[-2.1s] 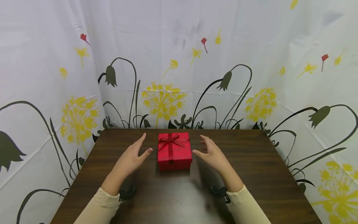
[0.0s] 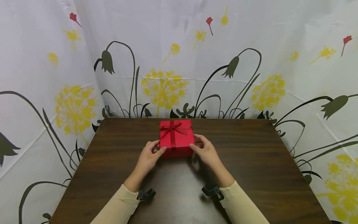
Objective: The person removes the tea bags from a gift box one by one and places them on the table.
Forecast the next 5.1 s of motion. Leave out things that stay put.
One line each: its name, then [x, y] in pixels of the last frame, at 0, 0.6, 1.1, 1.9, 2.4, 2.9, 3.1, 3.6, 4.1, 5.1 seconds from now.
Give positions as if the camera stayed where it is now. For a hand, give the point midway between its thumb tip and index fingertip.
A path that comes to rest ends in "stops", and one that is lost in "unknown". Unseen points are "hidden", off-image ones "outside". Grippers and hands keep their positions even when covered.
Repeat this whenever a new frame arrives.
red gift box lid with ribbon bow: [176, 134] [176, 133] [174, 129] [156, 125] [140, 128] [133, 134] [132, 136] [134, 141] [136, 145] [139, 143]
left hand: [157, 143] [156, 142] [155, 139] [135, 133] [119, 136] [110, 140] [110, 143] [113, 146] [115, 149] [119, 151]
right hand: [184, 139] [183, 138] [183, 135] [166, 133] [152, 139] [141, 149] [139, 151] [137, 156] [138, 157] [140, 158]

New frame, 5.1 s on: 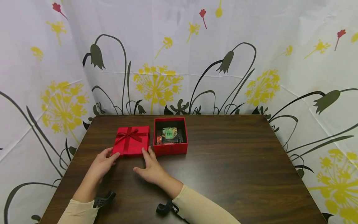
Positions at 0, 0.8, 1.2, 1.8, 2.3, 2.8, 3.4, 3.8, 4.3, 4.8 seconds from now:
green tea bag: [169, 134] [169, 134] [169, 134] [169, 134] [169, 134] [169, 134] [167, 133] [166, 134] [162, 136] [162, 138]
left hand: [111, 149] [108, 146] [121, 135] [140, 127] [151, 127] [156, 129] stops
right hand: [133, 156] [130, 155] [138, 143] [157, 124] [162, 123] [162, 121] [166, 121] [160, 122] [159, 125] [157, 130]

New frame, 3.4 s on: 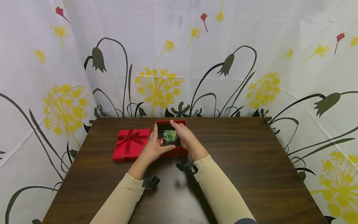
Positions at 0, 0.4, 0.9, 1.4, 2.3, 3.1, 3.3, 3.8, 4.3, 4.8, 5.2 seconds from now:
green tea bag: [169, 136] [168, 137] [165, 139] [164, 141] [166, 134] [172, 126] [178, 122] [202, 121] [215, 123] [212, 130] [210, 133]
right hand: [167, 123] [161, 125] [160, 127] [158, 132] [162, 128] [168, 121] [174, 120] [198, 121] [212, 123] [210, 129] [206, 132]

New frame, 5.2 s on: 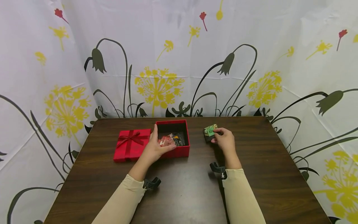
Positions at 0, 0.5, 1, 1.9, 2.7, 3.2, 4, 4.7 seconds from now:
right hand: [206, 132] [203, 135] [201, 135] [198, 136] [198, 134] [200, 128] [184, 130] [172, 132]

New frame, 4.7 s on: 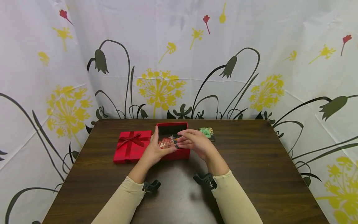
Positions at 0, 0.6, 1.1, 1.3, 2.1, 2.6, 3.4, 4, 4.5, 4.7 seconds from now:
right hand: [173, 134] [167, 130] [164, 132] [164, 133] [161, 135] [159, 138] [159, 142] [161, 141] [164, 133] [165, 131]

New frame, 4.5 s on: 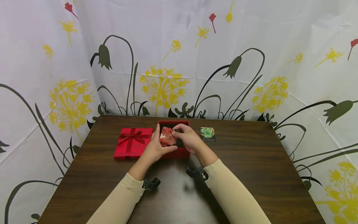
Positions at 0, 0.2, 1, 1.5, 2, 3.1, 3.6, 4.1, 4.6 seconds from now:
red tea bag: [168, 137] [169, 136] [182, 133] [202, 130] [215, 127] [227, 137] [226, 136] stops
right hand: [165, 132] [167, 129] [179, 133] [199, 131] [213, 130] [221, 138] [217, 139] [212, 138] [211, 138]

